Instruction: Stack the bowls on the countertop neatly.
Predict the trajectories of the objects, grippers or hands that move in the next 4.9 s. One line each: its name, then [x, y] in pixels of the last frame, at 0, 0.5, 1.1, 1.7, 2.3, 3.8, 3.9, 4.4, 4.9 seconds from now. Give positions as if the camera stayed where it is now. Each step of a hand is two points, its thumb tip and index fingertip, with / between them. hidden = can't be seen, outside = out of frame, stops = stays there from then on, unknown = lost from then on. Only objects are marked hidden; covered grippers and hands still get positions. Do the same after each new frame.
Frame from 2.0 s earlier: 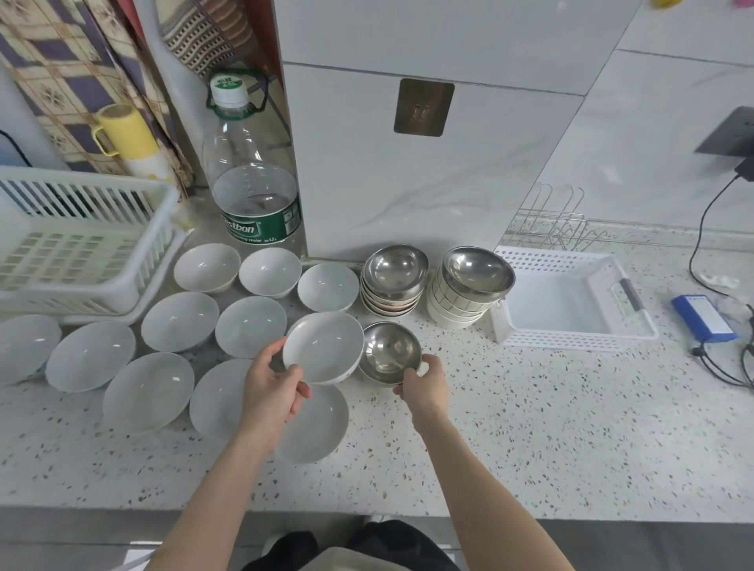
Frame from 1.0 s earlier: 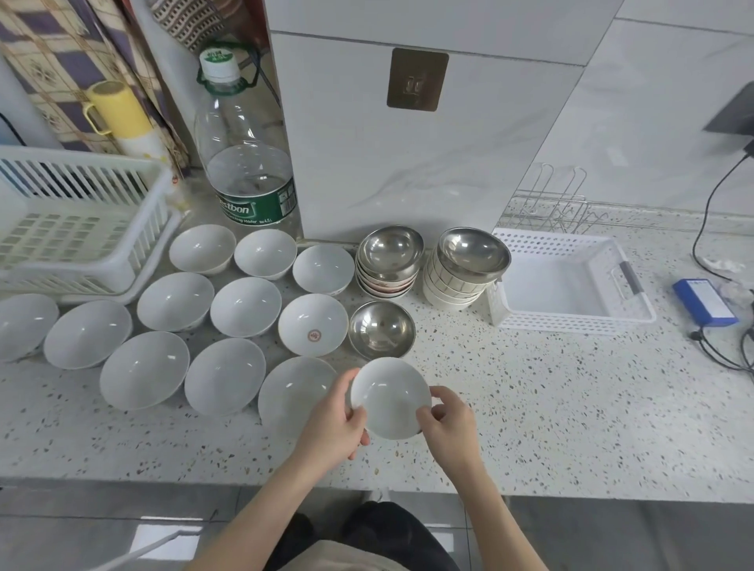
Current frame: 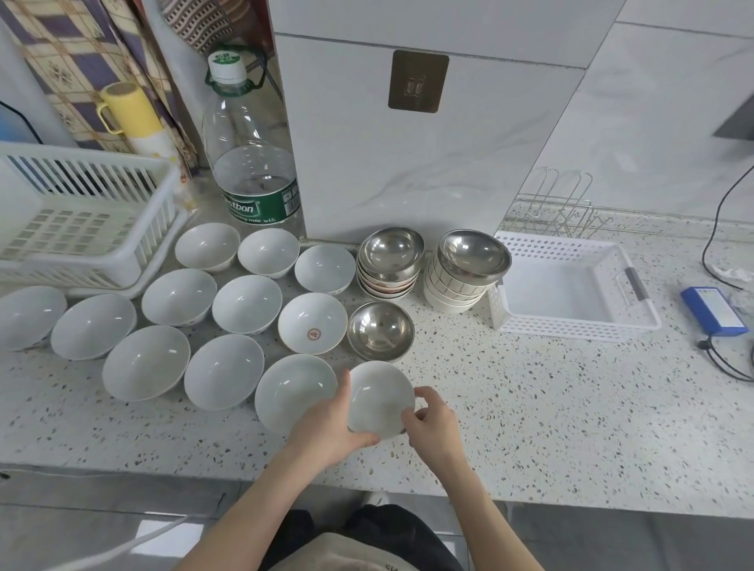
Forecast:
stainless steel bowl: [391, 254] [391, 254] [391, 253] [355, 234] [315, 255] [450, 342] [451, 340] [445, 339] [444, 338]
greenish white ceramic bowl: hidden hidden hidden [397, 260] [387, 259] [534, 347] [536, 350] [529, 371] [510, 379]
left hand: [377, 436]/[345, 362] [377, 347]/[350, 323] [372, 268]/[361, 247] [332, 246]/[328, 224] [295, 267]/[290, 248] [433, 352]/[426, 325] [437, 351]/[429, 330] [431, 356]/[399, 323] [426, 352]/[391, 326]
right hand: [409, 411]/[406, 394] [431, 371]/[427, 368] [432, 313]/[426, 309] [416, 279]/[411, 290] [407, 278]/[417, 262] [554, 373]/[562, 340] [558, 376]/[565, 341] [558, 391]/[558, 359] [542, 397]/[538, 365]

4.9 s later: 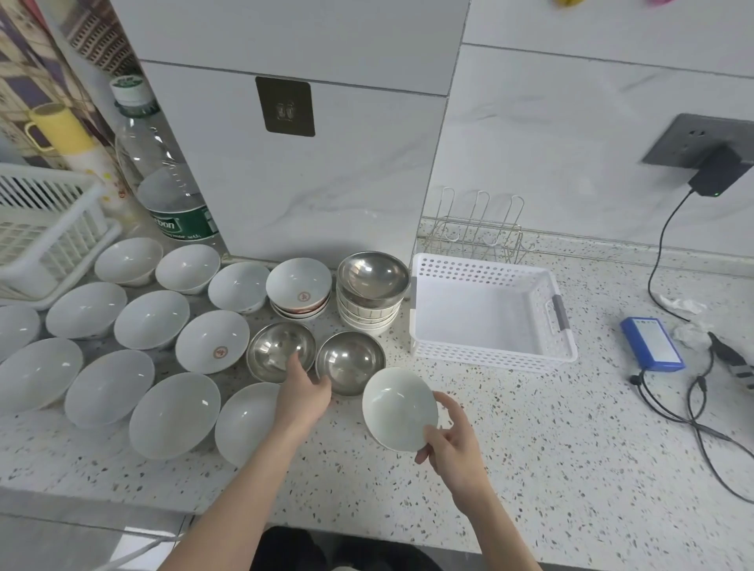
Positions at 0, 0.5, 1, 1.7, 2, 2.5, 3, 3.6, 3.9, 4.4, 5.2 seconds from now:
greenish white ceramic bowl: [399, 409] [350, 437] [337, 440] stops
white bowl with red emblem: [298, 284] [298, 284] [298, 284] [298, 284] [298, 284] [300, 283] [290, 283] [223, 269] [214, 273] [197, 276] [235, 298]
small bluish white bowl: hidden hidden hidden hidden hidden hidden hidden [309, 292] [307, 292] [301, 291] [366, 361]
left hand: [324, 375]/[296, 346] [317, 442]/[322, 403] [297, 432]/[300, 384] [290, 384]/[288, 363] [267, 309]/[258, 301] [277, 296]/[282, 280] [262, 301]/[272, 269] [206, 294]/[215, 265] [197, 299]/[205, 269] [186, 304]/[188, 273] [220, 329]/[222, 291]
right hand: [427, 430]/[425, 395] [385, 444]/[375, 407] [369, 452]/[363, 417] [376, 416]/[390, 394] [351, 358]/[356, 343] [334, 343]/[325, 334] [323, 325]/[315, 323] [315, 309]/[329, 316] [314, 315]/[326, 315] [317, 307]/[330, 296] [379, 402]/[392, 373]

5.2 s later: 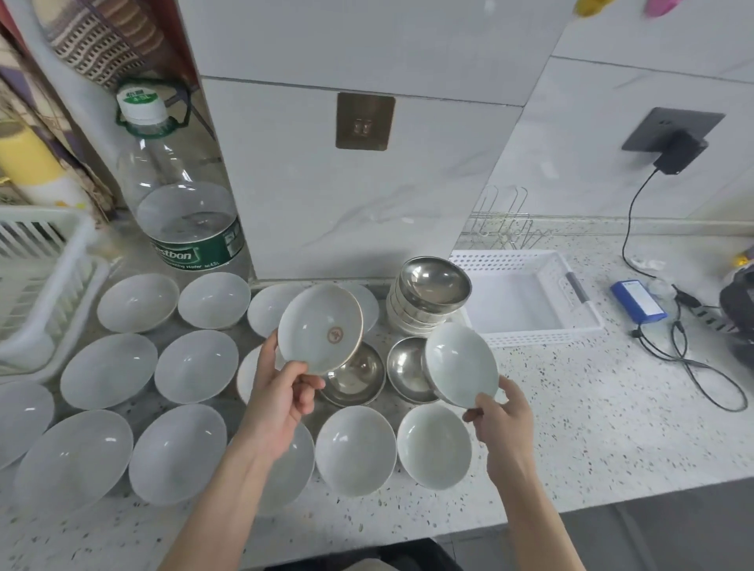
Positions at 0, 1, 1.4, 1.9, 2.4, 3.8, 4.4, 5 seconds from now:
white bowl with red emblem: [320, 328] [413, 368] [439, 391] [520, 447] [517, 448] stops
small bluish white bowl: [461, 366] [486, 373] stops
stainless steel bowl: [435, 284] [435, 284] [435, 284] [435, 284] [435, 284] [434, 284] [407, 274] [354, 299]
left hand: [307, 363]/[298, 323] [399, 403]/[386, 366] [418, 426]/[404, 380] [485, 462]/[483, 408] [494, 459]/[472, 409] [427, 280]/[389, 275] [390, 295]/[381, 265] [349, 322]/[334, 299]
right hand: [481, 401]/[485, 372] [515, 390]/[507, 364] [507, 380]/[506, 365] [540, 405]/[525, 433] [545, 452]/[520, 437] [517, 349]/[505, 348] [485, 312]/[480, 311] [458, 310]/[447, 294]

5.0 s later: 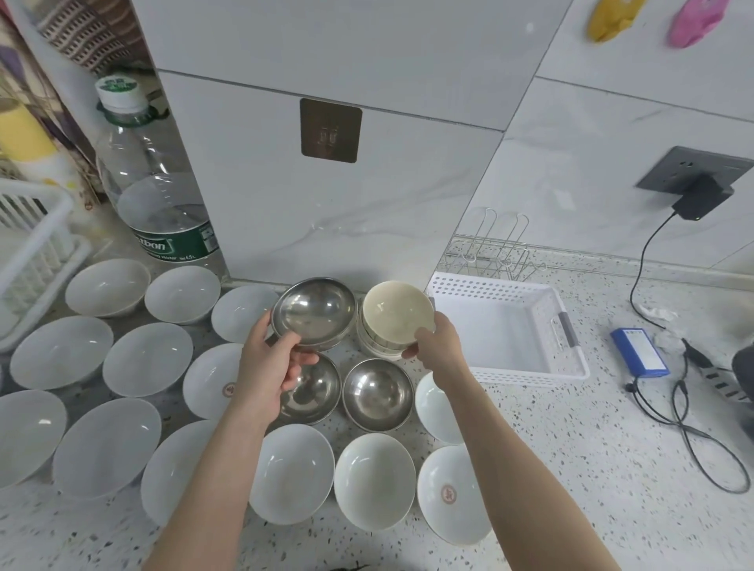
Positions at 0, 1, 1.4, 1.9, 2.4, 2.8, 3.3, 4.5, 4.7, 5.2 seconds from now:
stainless steel bowl: [313, 312] [465, 388] [522, 422] [513, 411] [515, 410] stops
cream bowl with grid pattern: [397, 314] [581, 389] [616, 421] [616, 430] [611, 443] [598, 470] [562, 505] [553, 499] [556, 499] [546, 491]
left hand: [301, 336]/[293, 310] [445, 410]/[441, 370] [516, 427]/[494, 398] [506, 424]/[485, 392] [520, 426]/[471, 382] [542, 447]/[508, 430] [513, 497]/[486, 454] [499, 492]/[467, 435] [503, 475]/[474, 427] [500, 451]/[481, 419]
right hand: [425, 338]/[420, 318] [593, 425]/[583, 400] [630, 454]/[615, 427] [629, 462]/[615, 433] [626, 473]/[612, 438] [615, 491]/[595, 453] [581, 516]/[554, 472] [557, 496]/[540, 468] [565, 462]/[549, 445] [564, 434]/[550, 419]

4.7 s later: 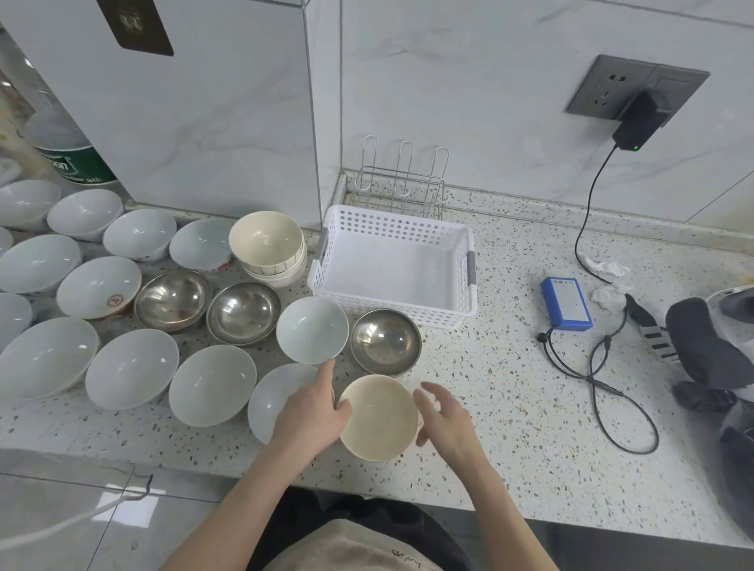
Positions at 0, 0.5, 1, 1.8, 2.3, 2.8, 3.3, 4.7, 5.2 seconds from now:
cream bowl with grid pattern: [266, 240] [266, 240] [265, 240] [270, 242] [190, 227] [151, 229] [154, 240] [372, 317] [373, 325]
small ivory bowl: hidden hidden hidden hidden [276, 247] [273, 247] [291, 230] [476, 350] [455, 352]
left hand: [344, 395]/[331, 350] [346, 372]/[343, 344] [248, 253]/[234, 249] [240, 259]/[251, 226] [166, 254]/[174, 219] [137, 256]/[146, 232] [143, 266]/[148, 241] [361, 346]/[366, 320] [358, 356]/[364, 326]
right hand: [416, 390]/[417, 378] [423, 364]/[424, 354] [368, 296]/[369, 286] [323, 287]/[327, 278] [291, 256]/[313, 257] [295, 267]/[308, 251] [309, 266]/[306, 259] [498, 390]/[493, 360] [479, 387]/[477, 357]

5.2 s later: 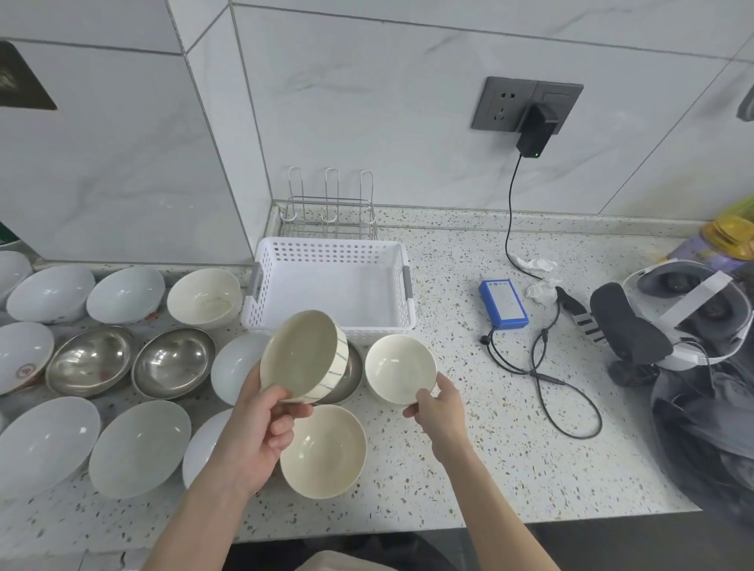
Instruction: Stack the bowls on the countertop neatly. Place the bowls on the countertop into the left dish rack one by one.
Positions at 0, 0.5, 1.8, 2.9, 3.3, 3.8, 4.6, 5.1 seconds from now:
cream bowl with grid pattern: [304, 357] [336, 371] [418, 450] [409, 449] [409, 449] hidden hidden hidden
left hand: [293, 390]/[296, 358] [312, 407]/[324, 359] [381, 455]/[375, 383] [348, 413]/[343, 383] [54, 435]/[62, 438] outside outside outside
right hand: [427, 400]/[423, 370] [425, 386]/[430, 397] [450, 463]/[429, 448] [451, 415]/[459, 404] [224, 395]/[218, 394] outside outside outside

